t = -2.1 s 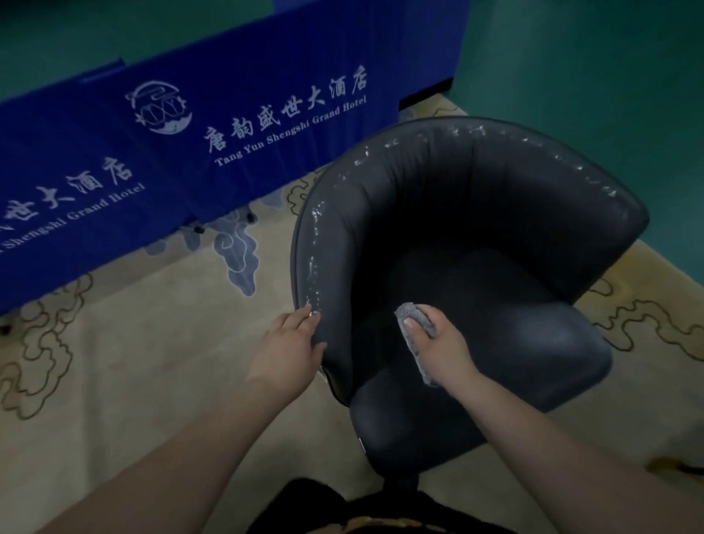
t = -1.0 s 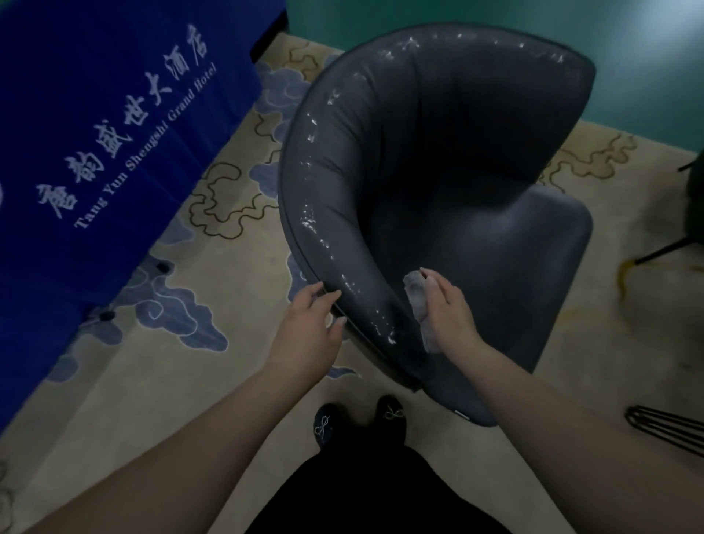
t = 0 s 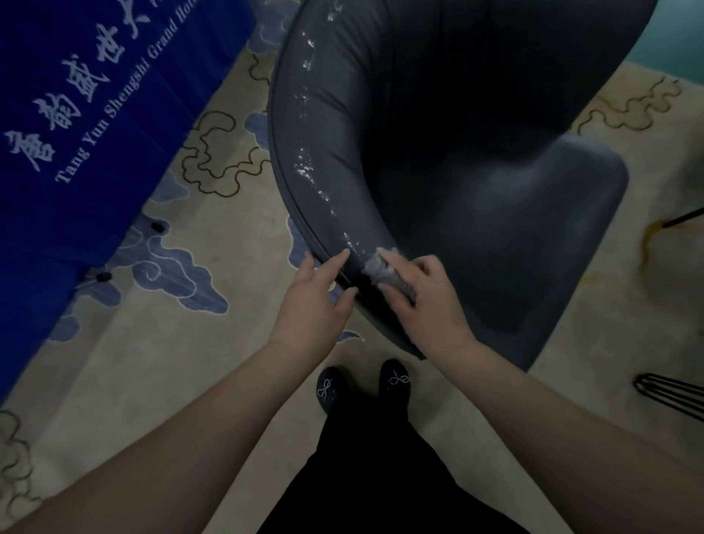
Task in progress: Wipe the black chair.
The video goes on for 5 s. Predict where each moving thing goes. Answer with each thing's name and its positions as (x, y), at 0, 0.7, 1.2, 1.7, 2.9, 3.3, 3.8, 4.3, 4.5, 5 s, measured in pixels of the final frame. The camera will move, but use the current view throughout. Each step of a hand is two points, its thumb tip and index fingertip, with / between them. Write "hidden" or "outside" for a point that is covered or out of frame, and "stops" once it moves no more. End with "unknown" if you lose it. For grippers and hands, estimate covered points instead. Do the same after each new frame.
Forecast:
small gray cleaning cloth: (387, 272) (387, 272) (414, 267) (391, 285) (400, 235) (371, 241) (361, 229) (362, 208) (347, 196) (311, 192)
left hand: (354, 285)/(346, 245) (350, 291)/(345, 246) (352, 289)/(345, 243) (349, 288)/(344, 246) (339, 268)/(306, 201) (341, 266)/(301, 201) (340, 260)/(295, 190) (329, 238)/(301, 173) (322, 231)/(297, 165) (306, 203)/(285, 138)
right hand: (384, 285)/(383, 248) (382, 285)/(383, 248) (411, 261)/(417, 233) (387, 291)/(394, 256) (390, 233)/(395, 202) (362, 243)/(365, 210) (354, 232)/(354, 208) (353, 205)/(358, 178) (338, 200)/(343, 175) (308, 193)/(314, 170)

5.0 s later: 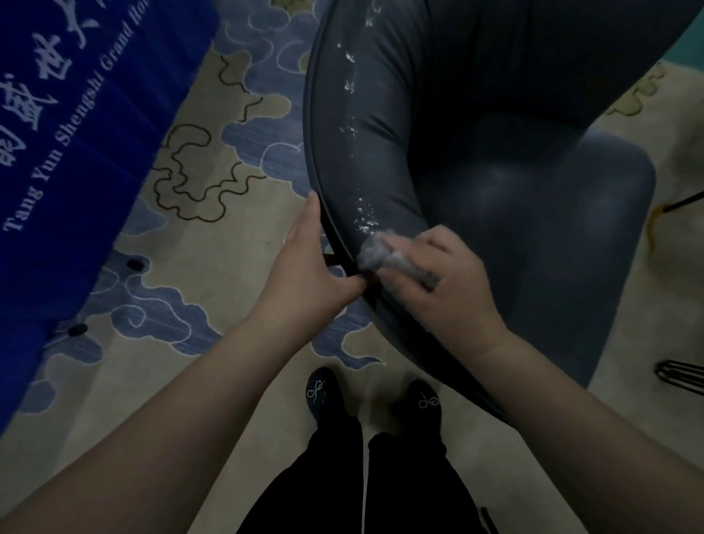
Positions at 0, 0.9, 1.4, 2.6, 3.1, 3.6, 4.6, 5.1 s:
small gray cleaning cloth: (387, 258) (345, 180) (334, 149) (344, 77) (348, 53) (352, 64) outside outside
left hand: (383, 274)/(342, 188) (367, 256)/(320, 161) (357, 237)/(316, 146) (346, 143)/(315, 61) (342, 131)/(314, 39) (342, 95)/(336, 8) (348, 57)/outside (358, 24)/outside
right hand: (385, 261)/(386, 228) (341, 189)/(344, 157) (331, 158)/(331, 125) (342, 87)/(344, 56) (347, 64)/(351, 33) (348, 79)/(349, 45) outside (381, 0)/outside

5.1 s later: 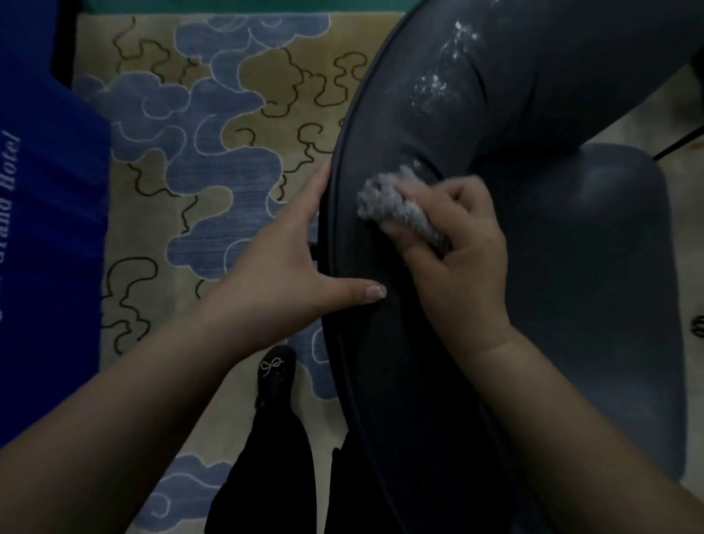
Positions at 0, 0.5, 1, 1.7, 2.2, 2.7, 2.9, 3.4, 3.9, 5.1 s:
small gray cleaning cloth: (396, 204) (416, 181) (412, 165) (409, 122) (411, 105) (443, 55) (462, 14) (453, 51) (492, 70) (422, 51)
left hand: (385, 289)/(351, 150) (386, 246)/(371, 76) (384, 197)/(368, 60) (391, 174)/(392, 34) (398, 145)/(401, 13) (411, 90)/outside (397, 85)/outside (391, 102)/outside (411, 89)/outside (394, 81)/outside
right hand: (391, 220)/(397, 173) (405, 198)/(419, 149) (402, 179)/(420, 130) (406, 140)/(415, 85) (409, 122)/(414, 68) (430, 68)/(460, 20) (459, 18)/outside (445, 74)/(464, 25) (483, 81)/(513, 41) (411, 60)/(423, 29)

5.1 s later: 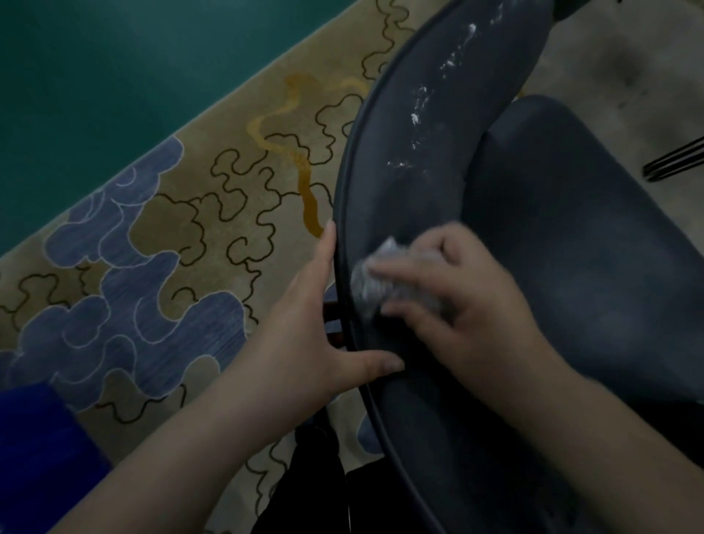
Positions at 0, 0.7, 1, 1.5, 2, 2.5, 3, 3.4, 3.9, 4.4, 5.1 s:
small gray cleaning cloth: (387, 282) (411, 187) (416, 170) (410, 116) (425, 95) (433, 87) (433, 76) (456, 31) (483, 37) (509, 27) outside
left hand: (414, 379)/(342, 209) (411, 327)/(346, 173) (406, 284)/(348, 138) (420, 245)/(356, 116) (427, 203)/(360, 89) (426, 147)/(396, 38) (420, 131)/(404, 32) (438, 113)/(427, 24) (468, 76)/(461, 5) (498, 52)/outside (496, 50)/outside
right hand: (384, 299)/(371, 258) (407, 202)/(411, 158) (410, 180)/(414, 141) (404, 128)/(405, 94) (422, 107)/(425, 73) (426, 97)/(433, 63) (422, 82)/(430, 52) (443, 36)/(452, 10) (476, 43)/(489, 11) (505, 34)/outside (502, 3)/outside

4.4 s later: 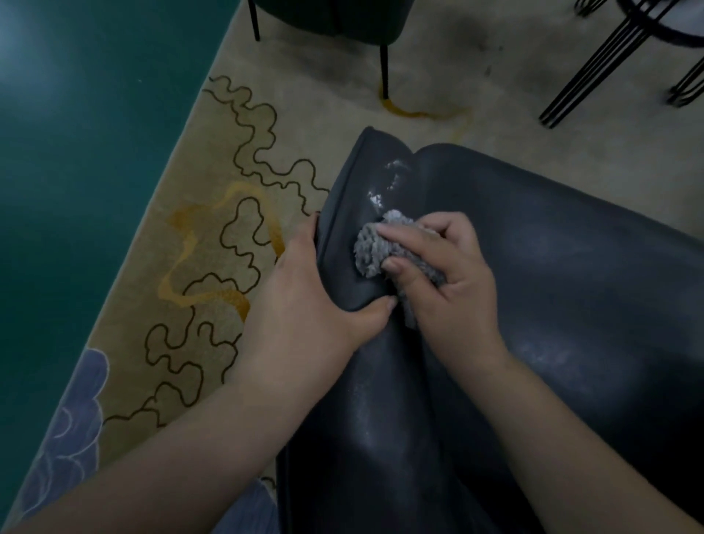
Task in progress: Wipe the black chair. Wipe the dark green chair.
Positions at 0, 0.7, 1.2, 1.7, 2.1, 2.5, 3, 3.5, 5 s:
small gray cleaning cloth: (388, 250) (372, 234) (387, 199) (383, 155) (394, 191) (418, 224) (421, 235) (409, 211) (123, 100)
left hand: (397, 304)/(350, 218) (392, 298)/(319, 199) (379, 289)/(316, 201) (380, 282)/(317, 196) (380, 284)/(315, 201) (380, 281)/(321, 200) (381, 279)/(320, 203) (374, 271)/(321, 202) outside
right hand: (388, 256)/(385, 217) (366, 241)/(360, 203) (385, 209)/(381, 168) (383, 147)/(384, 110) (397, 194)/(398, 160) (414, 229)/(420, 197) (420, 239)/(423, 215) (412, 213)/(417, 181) (94, 62)/(143, 53)

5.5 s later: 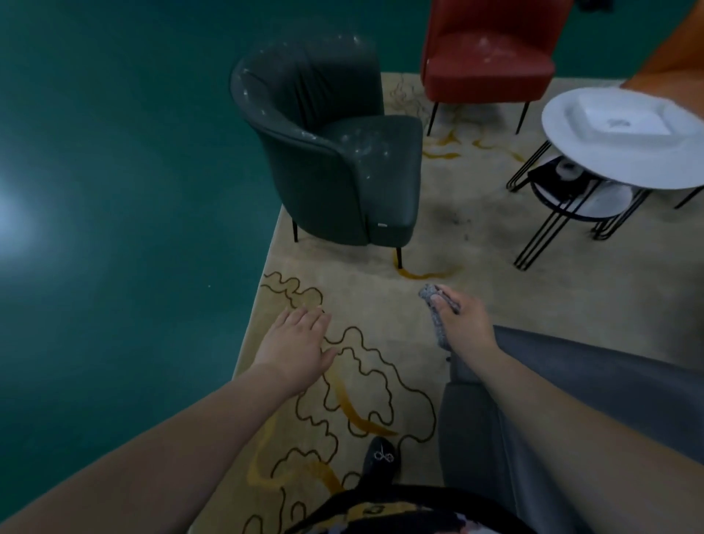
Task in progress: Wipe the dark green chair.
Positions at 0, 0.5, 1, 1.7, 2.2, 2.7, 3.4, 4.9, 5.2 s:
small gray cleaning cloth: (437, 305) (447, 221) (476, 150) (463, 79) (414, 66) (372, 66) (336, 137) (321, 162) (338, 170)
left hand: (339, 342)/(329, 303) (372, 244)/(366, 218) (400, 173)/(399, 153) (407, 113)/(390, 104) (377, 96)/(358, 91) (358, 97)/(336, 100) (341, 172)/(324, 172) (340, 186)/(323, 186) (344, 185)/(327, 187)
right hand: (433, 295)/(431, 288) (444, 212)/(444, 209) (477, 138)/(477, 138) (460, 70)/(455, 74) (410, 60)/(406, 62) (368, 62)/(360, 64) (334, 137)/(324, 136) (324, 161)/(314, 159) (344, 169)/(334, 169)

